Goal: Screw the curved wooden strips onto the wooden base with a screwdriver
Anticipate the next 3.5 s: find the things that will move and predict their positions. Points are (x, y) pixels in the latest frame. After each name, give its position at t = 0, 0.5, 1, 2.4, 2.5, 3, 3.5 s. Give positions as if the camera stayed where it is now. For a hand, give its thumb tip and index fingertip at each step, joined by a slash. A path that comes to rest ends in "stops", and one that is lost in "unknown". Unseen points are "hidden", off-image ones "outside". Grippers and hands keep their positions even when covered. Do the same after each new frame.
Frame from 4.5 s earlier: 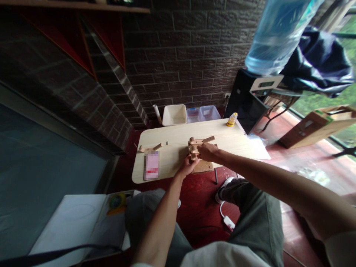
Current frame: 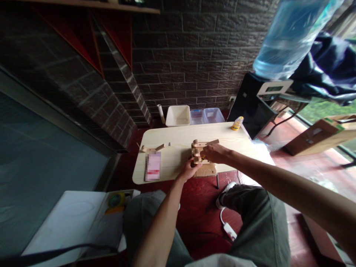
yellow and black screwdriver: hidden hidden hidden (226, 155) (224, 155) (226, 154) (215, 154)

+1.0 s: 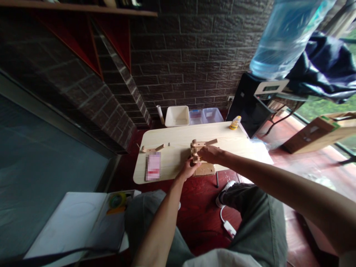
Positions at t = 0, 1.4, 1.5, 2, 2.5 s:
yellow and black screwdriver: hidden (224, 154) (223, 154) (224, 152) (213, 153)

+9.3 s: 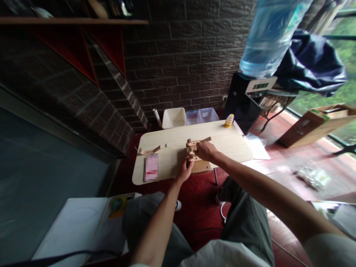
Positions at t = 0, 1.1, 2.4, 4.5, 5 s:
yellow and black screwdriver: hidden (233, 142) (220, 148) (222, 148) (228, 144)
right hand: (194, 154)/(195, 148) (233, 143)/(232, 145) (222, 146)/(218, 149) (223, 147)/(219, 148) (228, 146)/(228, 147)

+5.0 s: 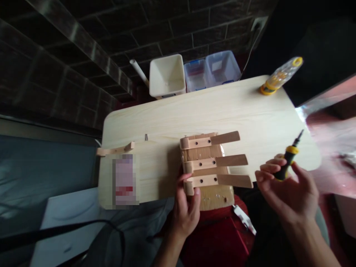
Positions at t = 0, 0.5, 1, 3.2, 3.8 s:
yellow and black screwdriver: (289, 155) (257, 167) (258, 168) (251, 165) (249, 161)
left hand: (193, 189)/(189, 176) (195, 188)/(190, 178) (196, 188)/(190, 178) (143, 131)/(138, 127) (147, 135)/(141, 131)
right hand: (291, 164)/(285, 161) (248, 180)/(248, 169) (251, 177)/(247, 174) (251, 160)/(243, 155) (247, 158)/(239, 154)

